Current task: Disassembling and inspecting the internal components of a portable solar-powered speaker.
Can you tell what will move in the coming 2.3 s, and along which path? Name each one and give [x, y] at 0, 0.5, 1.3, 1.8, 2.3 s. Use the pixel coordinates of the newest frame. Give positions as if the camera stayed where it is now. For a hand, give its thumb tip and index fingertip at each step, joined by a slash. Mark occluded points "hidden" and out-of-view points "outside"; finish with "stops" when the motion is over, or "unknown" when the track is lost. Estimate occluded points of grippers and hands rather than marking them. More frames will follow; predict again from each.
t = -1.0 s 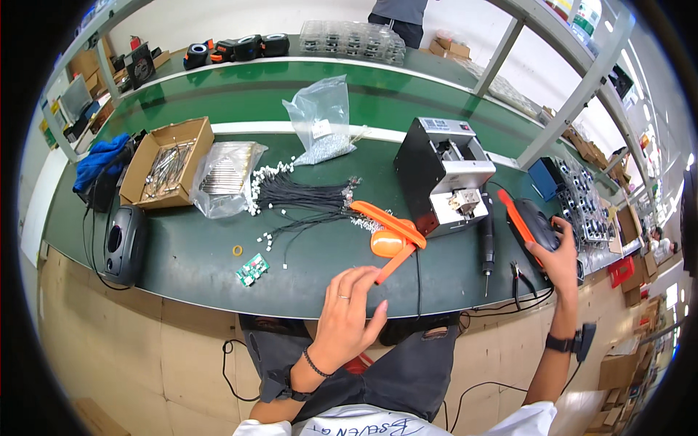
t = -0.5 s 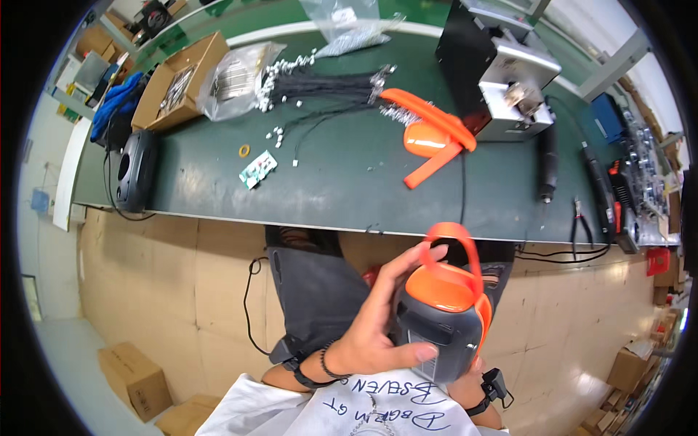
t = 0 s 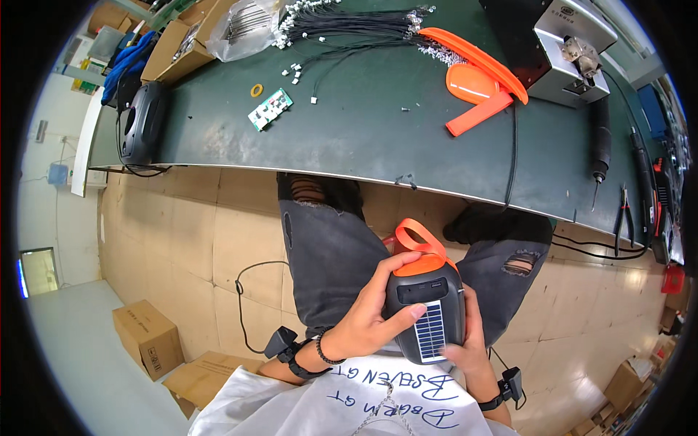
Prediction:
left hand: [421, 307]/[416, 251] [397, 304]/[412, 258] [398, 304]/[405, 255] stops
right hand: [447, 342]/[448, 282] [430, 344]/[443, 288] [426, 344]/[440, 290] stops

